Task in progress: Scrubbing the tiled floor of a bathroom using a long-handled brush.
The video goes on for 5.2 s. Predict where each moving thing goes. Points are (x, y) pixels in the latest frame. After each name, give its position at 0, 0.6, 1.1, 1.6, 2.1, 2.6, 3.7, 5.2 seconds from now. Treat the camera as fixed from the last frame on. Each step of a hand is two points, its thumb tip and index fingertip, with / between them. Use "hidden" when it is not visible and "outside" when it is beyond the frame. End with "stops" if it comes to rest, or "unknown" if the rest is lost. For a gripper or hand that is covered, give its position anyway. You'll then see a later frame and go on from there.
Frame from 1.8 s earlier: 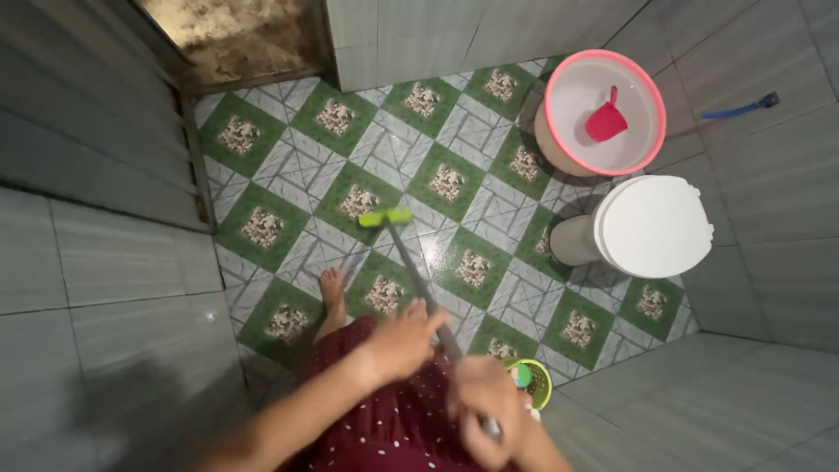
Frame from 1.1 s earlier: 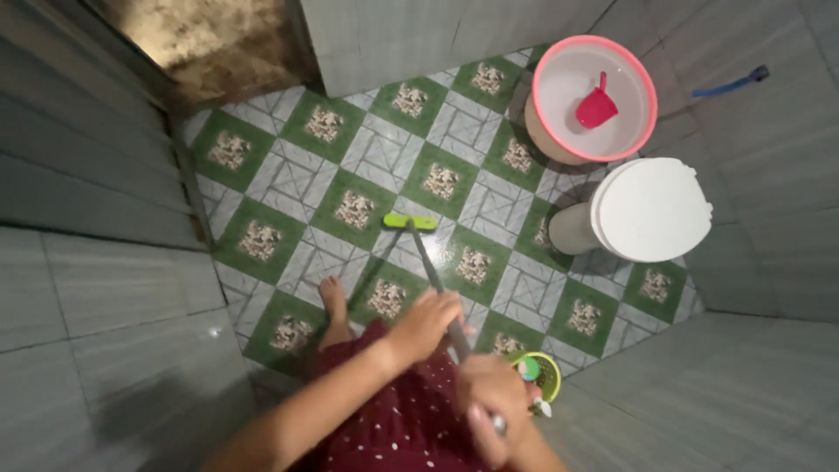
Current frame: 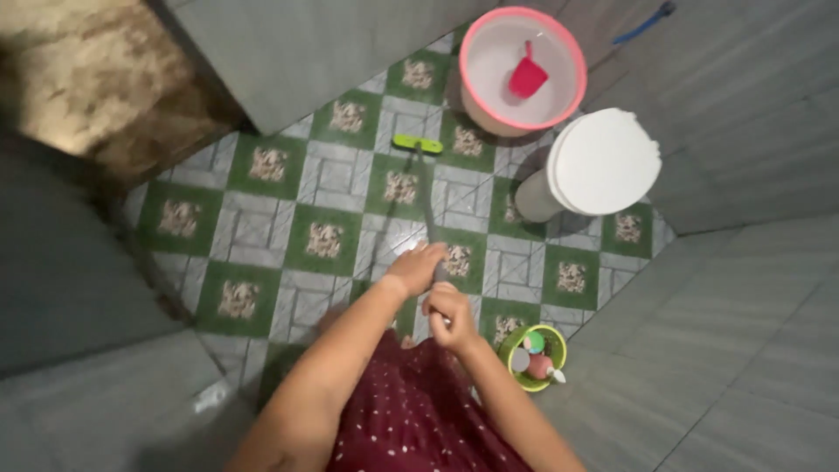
long-handled floor brush with green head: (429, 214) (416, 201) (403, 272) (431, 240) (453, 248) (457, 342) (492, 455) (456, 450)
left hand: (435, 266)/(447, 258) (425, 248)/(427, 262) (392, 335)/(409, 338) (406, 300)/(423, 299) (412, 298)/(441, 292) (422, 420)/(425, 414) outside outside
right hand: (435, 312)/(429, 318) (391, 290)/(385, 305) (360, 380)/(351, 391) (388, 328)/(374, 340) (400, 306)/(391, 311) (397, 441)/(383, 449) outside outside

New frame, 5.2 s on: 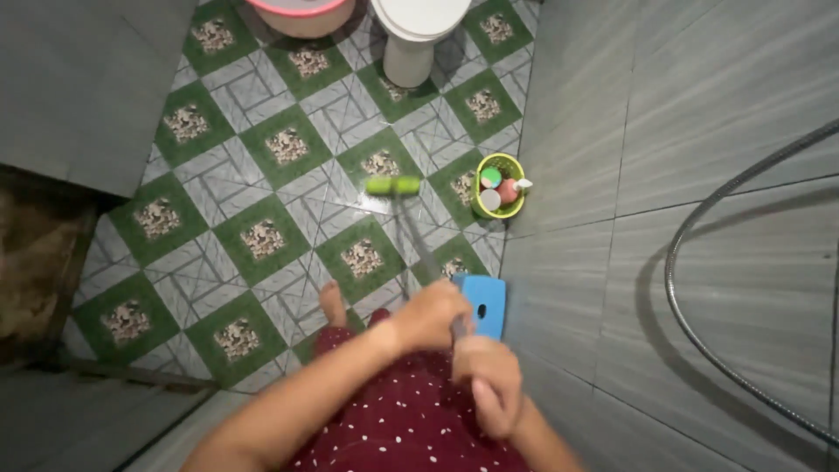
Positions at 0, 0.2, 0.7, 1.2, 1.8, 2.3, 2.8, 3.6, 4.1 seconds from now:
long-handled floor brush with green head: (422, 250) (384, 266) (322, 222) (248, 157) (161, 147) (156, 34) (155, 41) outside outside
left hand: (469, 327)/(458, 333) (442, 333)/(430, 344) (398, 288)/(375, 305) (328, 229)/(326, 221) (263, 229)/(243, 245) (211, 96)/(224, 118) (213, 136)/(208, 132) (60, 156)/(47, 155) (25, 169)/(20, 167)
right hand: (478, 382)/(457, 391) (431, 397)/(418, 405) (348, 322)/(346, 349) (224, 207)/(229, 234) (90, 236)/(127, 264) (157, 111)/(170, 134) (125, 127)/(130, 137) outside outside

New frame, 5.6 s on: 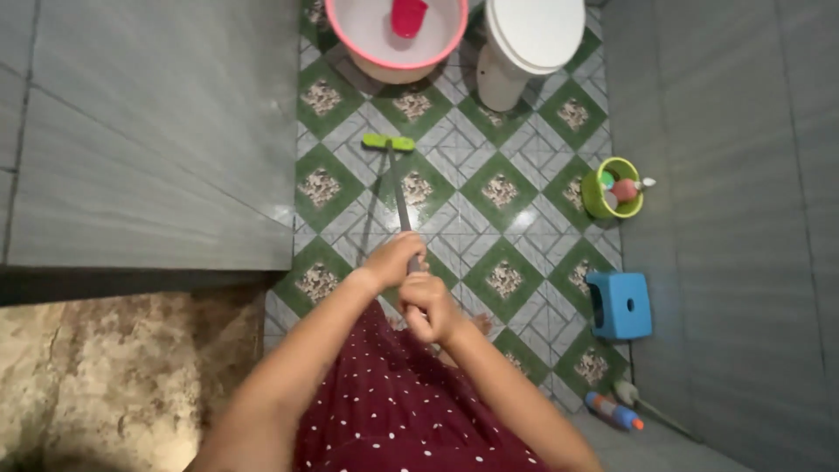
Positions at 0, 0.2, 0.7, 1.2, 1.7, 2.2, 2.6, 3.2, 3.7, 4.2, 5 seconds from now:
long-handled floor brush with green head: (400, 201) (421, 228) (450, 197) (521, 274) (524, 222) (595, 249) (666, 252) (659, 244) (703, 253) (772, 241) (767, 216)
left hand: (421, 271)/(419, 260) (442, 309)/(443, 311) (456, 269)/(458, 266) (559, 340)/(536, 349) (506, 298)/(515, 274) (609, 313)/(598, 318) (646, 308)/(658, 300) (624, 302)/(636, 292) (687, 304)/(673, 312) (744, 306)/(754, 301) (765, 271)/(769, 271)
right hand: (404, 304)/(405, 318) (458, 360)/(455, 375) (453, 303)/(447, 309) (592, 403)/(560, 396) (510, 327)/(506, 318) (632, 367)/(628, 375) (782, 351)/(754, 366) (719, 340)/(708, 353) (742, 352)/(738, 364) outside outside

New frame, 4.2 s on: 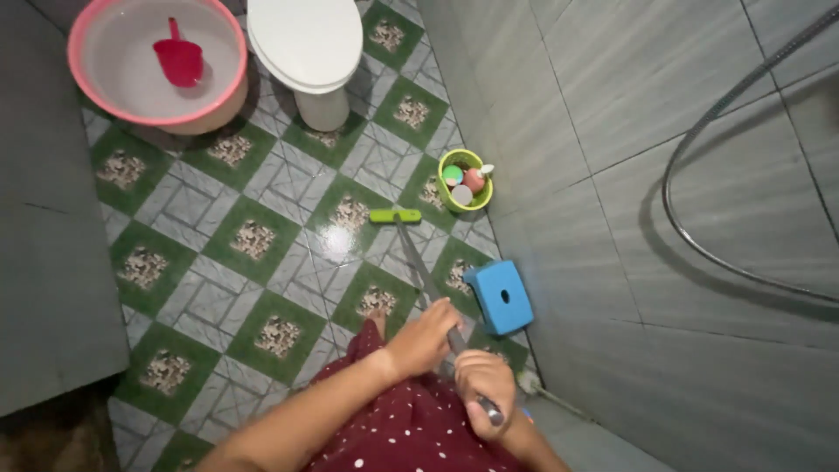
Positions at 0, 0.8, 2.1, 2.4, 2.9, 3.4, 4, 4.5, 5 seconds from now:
long-handled floor brush with green head: (423, 275) (456, 228) (456, 273) (399, 233) (364, 246) (352, 308) (297, 304) (254, 255) (234, 241)
left hand: (451, 338)/(457, 331) (492, 279)/(492, 280) (496, 303)/(489, 302) (429, 271)/(431, 260) (418, 283)/(404, 281) (419, 334)/(401, 344) (377, 334)/(371, 347) (317, 291)/(328, 297) (293, 286)/(292, 283)
right hand: (468, 399)/(471, 406) (528, 321)/(531, 331) (556, 367)/(555, 365) (457, 320)/(470, 318) (415, 333)/(428, 346) (407, 421)/(419, 417) (358, 428)/(374, 433) (302, 353)/(321, 372) (270, 340)/(291, 343)

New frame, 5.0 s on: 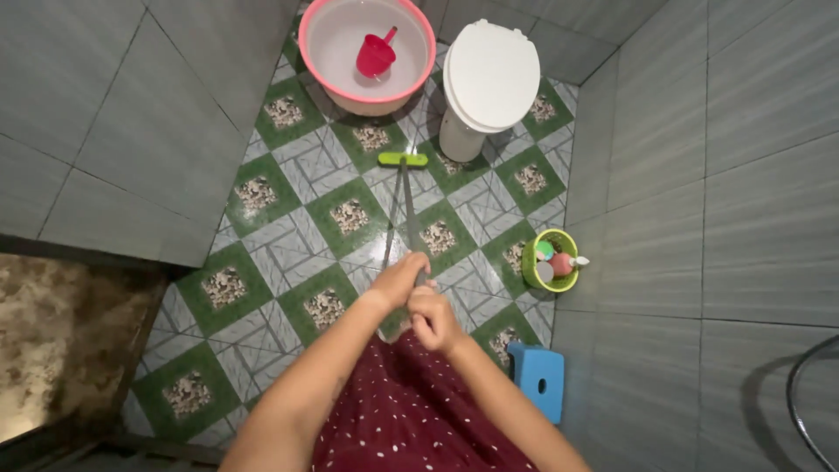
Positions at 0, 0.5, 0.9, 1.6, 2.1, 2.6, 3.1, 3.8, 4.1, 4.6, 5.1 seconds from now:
long-handled floor brush with green head: (412, 220) (424, 198) (441, 160) (442, 117) (444, 95) (518, 116) (617, 161) (618, 143) (615, 134) (620, 124) (621, 102)
left hand: (423, 279)/(425, 276) (446, 245)/(443, 262) (456, 205)/(452, 219) (471, 189)/(449, 195) (467, 177)/(459, 179) (531, 191)/(528, 196) (617, 223)/(609, 220) (611, 213)/(601, 206) (604, 204)/(596, 198) (610, 194)/(607, 192) (613, 164)/(608, 163)
right hand: (410, 313)/(419, 326) (443, 282)/(442, 305) (460, 221)/(462, 249) (456, 165)/(468, 189) (480, 117)/(485, 151) (579, 150)/(580, 178) (669, 197)/(668, 223) (639, 192)/(645, 206) (630, 183)/(636, 196) (636, 178)/(647, 185) (629, 151)/(633, 161)

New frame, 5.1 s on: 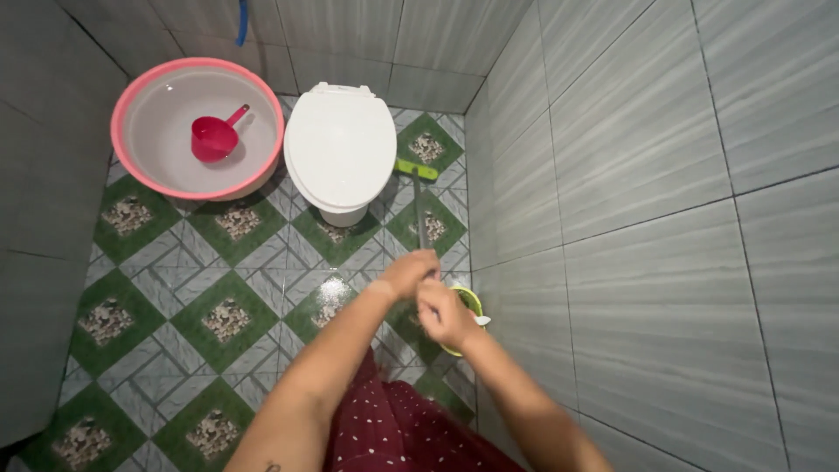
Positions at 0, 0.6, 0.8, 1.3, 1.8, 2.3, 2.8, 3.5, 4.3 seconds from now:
long-handled floor brush with green head: (421, 223) (423, 233) (429, 258) (441, 224) (442, 216) (451, 250) (461, 270) (462, 269) (409, 308)
left hand: (439, 281)/(435, 278) (448, 294)/(443, 293) (460, 317)/(455, 310) (463, 281)/(461, 277) (464, 276)/(464, 265) (475, 309)/(475, 296) (497, 325)/(484, 331) (490, 323)/(480, 325) (453, 333)/(447, 336)
right hand: (418, 305)/(426, 314) (433, 314)/(442, 331) (443, 342)/(452, 365) (468, 303)/(469, 317) (467, 276)/(466, 300) (484, 326)/(482, 352) (510, 356)/(503, 377) (495, 353)/(494, 361) (508, 386)/(509, 399)

